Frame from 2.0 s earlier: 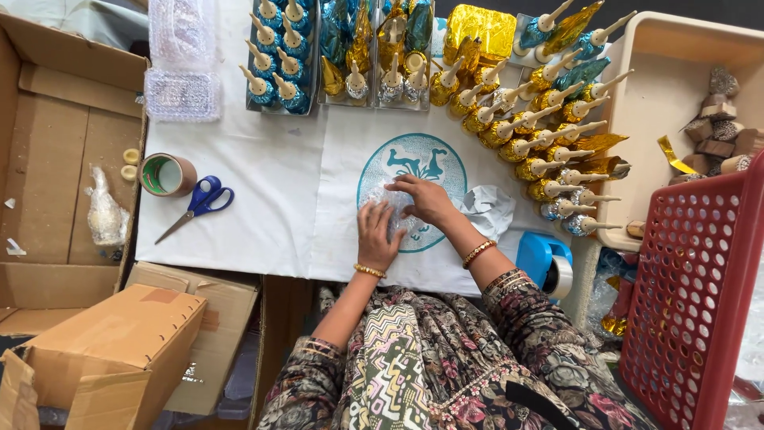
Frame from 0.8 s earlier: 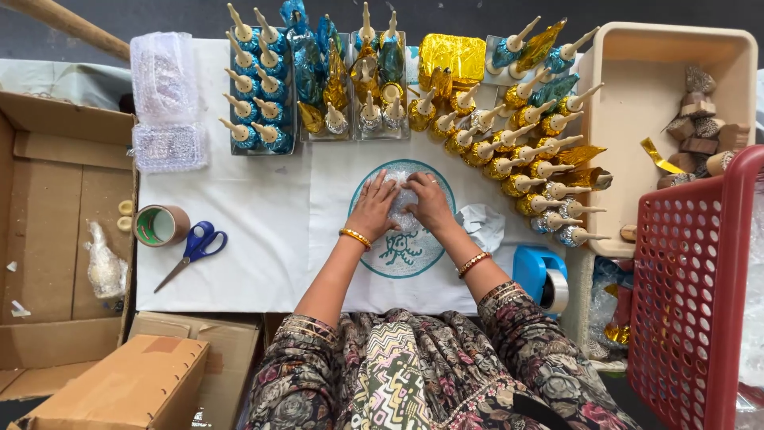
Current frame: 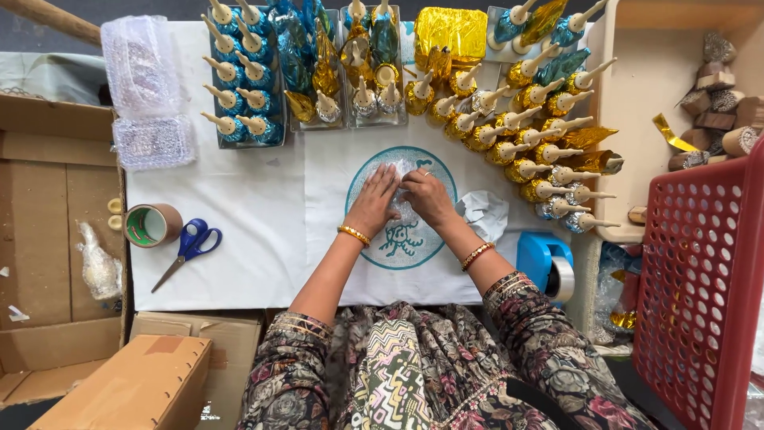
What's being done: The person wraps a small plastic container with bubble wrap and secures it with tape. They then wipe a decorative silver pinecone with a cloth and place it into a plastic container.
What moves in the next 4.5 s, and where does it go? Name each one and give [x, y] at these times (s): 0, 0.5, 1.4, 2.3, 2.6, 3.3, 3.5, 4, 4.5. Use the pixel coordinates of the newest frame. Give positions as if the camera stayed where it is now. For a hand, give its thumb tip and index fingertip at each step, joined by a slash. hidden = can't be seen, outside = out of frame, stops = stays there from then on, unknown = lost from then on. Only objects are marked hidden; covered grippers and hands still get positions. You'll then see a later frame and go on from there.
small bubble-wrapped plastic container: [401, 191] [402, 195] [392, 185] [392, 179] stops
left hand: [398, 219]/[399, 177] [396, 217]/[399, 180] [397, 216]/[397, 181] [394, 212]/[391, 171] [392, 205]/[390, 167] [393, 203]/[390, 168] stops
right hand: [401, 198]/[400, 187] [403, 199]/[400, 162] [398, 190]/[396, 180] [404, 192]/[395, 176] [465, 287]/[466, 275] [534, 305]/[533, 307] [539, 310]/[538, 312] [547, 324]/[547, 322] [543, 327]/[548, 315]

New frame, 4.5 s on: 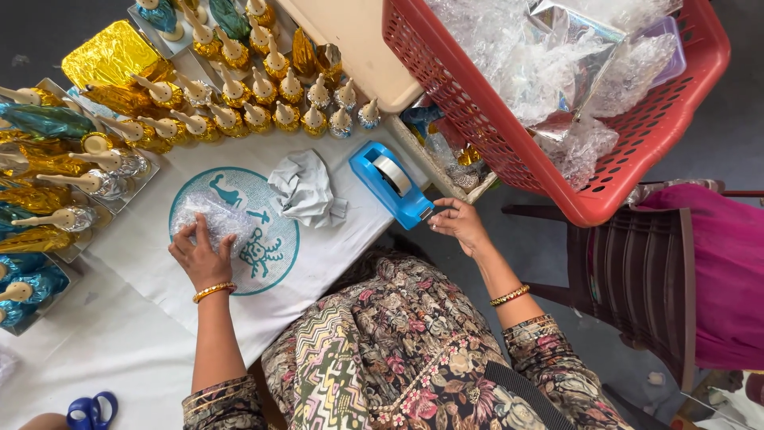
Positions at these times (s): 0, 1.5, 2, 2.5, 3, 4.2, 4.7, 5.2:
left hand: [236, 235]/[201, 215] [239, 231]/[201, 212] [242, 236]/[203, 216] [247, 234]/[208, 216] [248, 233]/[207, 216] [245, 233]/[206, 218] [237, 251]/[210, 218] [223, 248]/[200, 217]
right hand: [435, 217]/[434, 204] [428, 231]/[426, 226] [265, 241]/[265, 236] [229, 222]/[222, 219] [219, 220]/[215, 209] [243, 226]/[200, 217] [261, 255]/[213, 225] [243, 241]/[207, 226]

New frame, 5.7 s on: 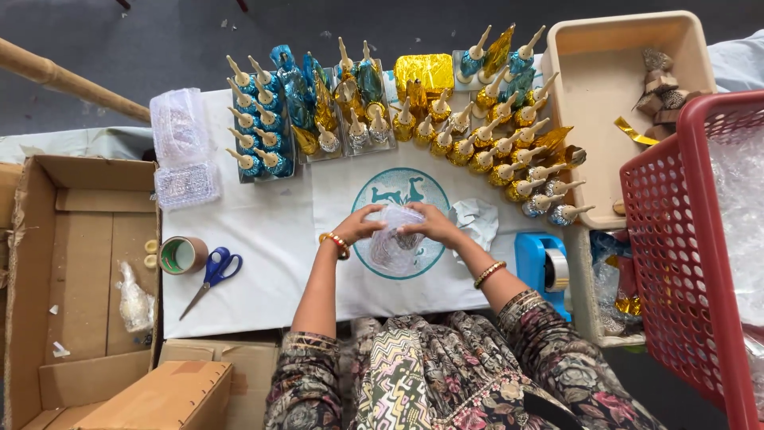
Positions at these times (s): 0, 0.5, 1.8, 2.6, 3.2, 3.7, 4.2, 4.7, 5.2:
small bubble-wrapped plastic container: [395, 233] [385, 243] [163, 174] [164, 169] [123, 143] [123, 143] [123, 143] [195, 177] [213, 173]
long bubble-wrapped plastic container: [179, 127] [179, 127] [179, 127] [179, 127] [194, 113] [223, 112] [203, 104] stops
left hand: [384, 225]/[383, 210] [375, 247]/[343, 239] [180, 184]/[180, 188] [176, 184]/[173, 197] [225, 126]/[163, 105] [209, 127]/[217, 87] [180, 113]/[131, 85] [200, 186]/[177, 185] [226, 185]/[217, 195]
right hand: [398, 236]/[399, 214] [396, 239]/[417, 215] [321, 233]/[325, 209] [363, 245]/[369, 196] [364, 243]/[371, 192] [365, 244]/[372, 189] [368, 245]/[374, 188] stops

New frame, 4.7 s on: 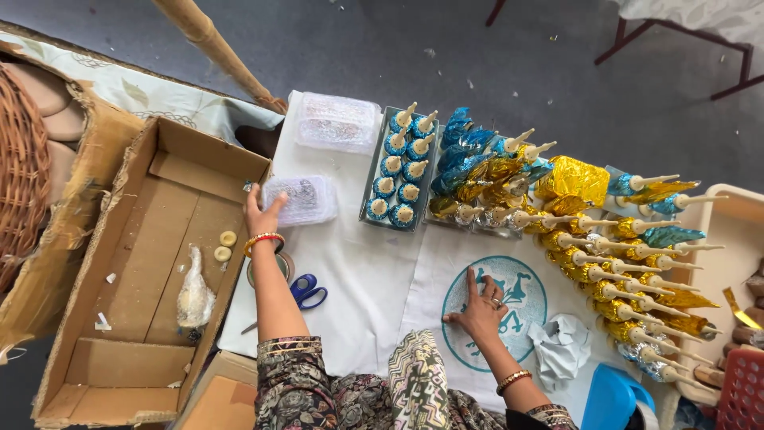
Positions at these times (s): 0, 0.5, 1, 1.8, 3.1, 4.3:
small bubble-wrapped plastic container: [298, 199] [321, 202] [296, 179] [299, 163] [307, 179] [319, 193]
left hand: [285, 195]/[256, 181] [314, 205]/[293, 206] [286, 182]/[270, 195] [322, 177]/[292, 141] [314, 204]/[292, 150] [313, 192]/[294, 190]

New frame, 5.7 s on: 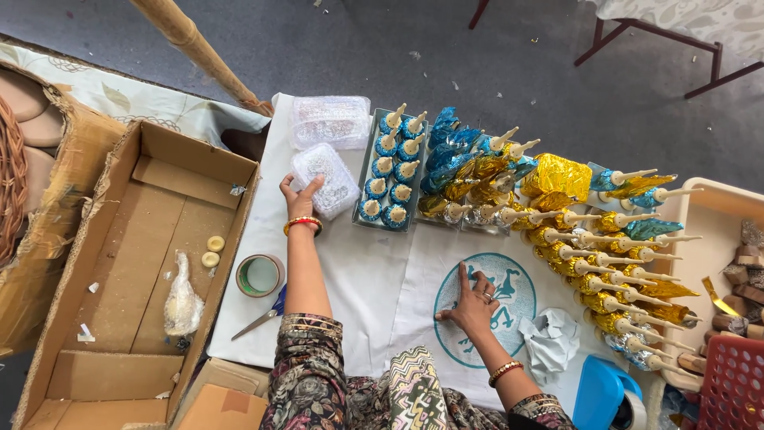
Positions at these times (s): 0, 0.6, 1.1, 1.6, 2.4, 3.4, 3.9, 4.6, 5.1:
long bubble-wrapped plastic container: [331, 122] [331, 122] [330, 119] [329, 113] [333, 119] [365, 131] stops
left hand: [320, 177]/[293, 173] [320, 161]/[301, 154] [310, 135]/[285, 115] [301, 131]/[282, 102] [331, 147]/[327, 133] [363, 401]/[374, 388] [373, 405]/[379, 410] [416, 385]/[414, 376] [383, 384]/[379, 388]
right hand: [435, 322]/[462, 264] [436, 324]/[462, 266] [436, 324]/[462, 265] [436, 323]/[461, 263] [432, 323]/[459, 265] [497, 363]/[499, 346] [583, 416]/[588, 398] [554, 420]/[556, 402] [547, 427]/[549, 408]

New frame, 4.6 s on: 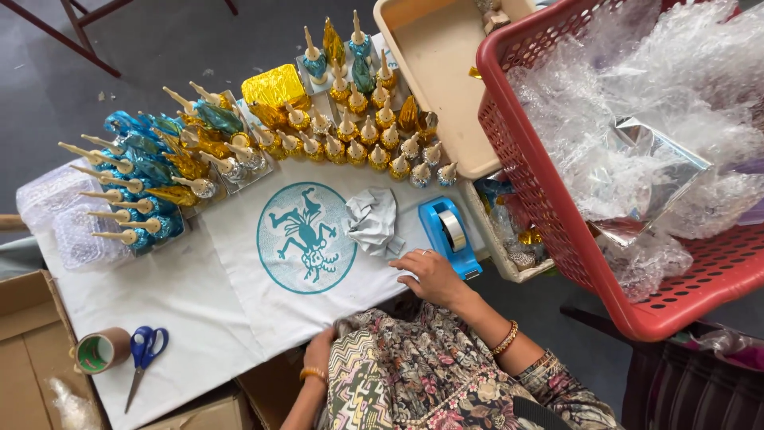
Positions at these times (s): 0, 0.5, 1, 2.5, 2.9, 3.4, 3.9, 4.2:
carved wooden printing block: hidden hidden hidden [382, 277] [369, 286] stops
left hand: [335, 335]/[336, 328] [331, 353]/[334, 358] [301, 399]/[302, 390] [371, 268]/[382, 245] [365, 268]/[373, 264] stops
right hand: [400, 281]/[391, 265] [400, 290]/[391, 274] [508, 243]/[509, 234] [447, 261]/[454, 242] [512, 251]/[519, 225] [506, 236]/[519, 218] [525, 225]/[534, 229] [528, 225]/[547, 226]

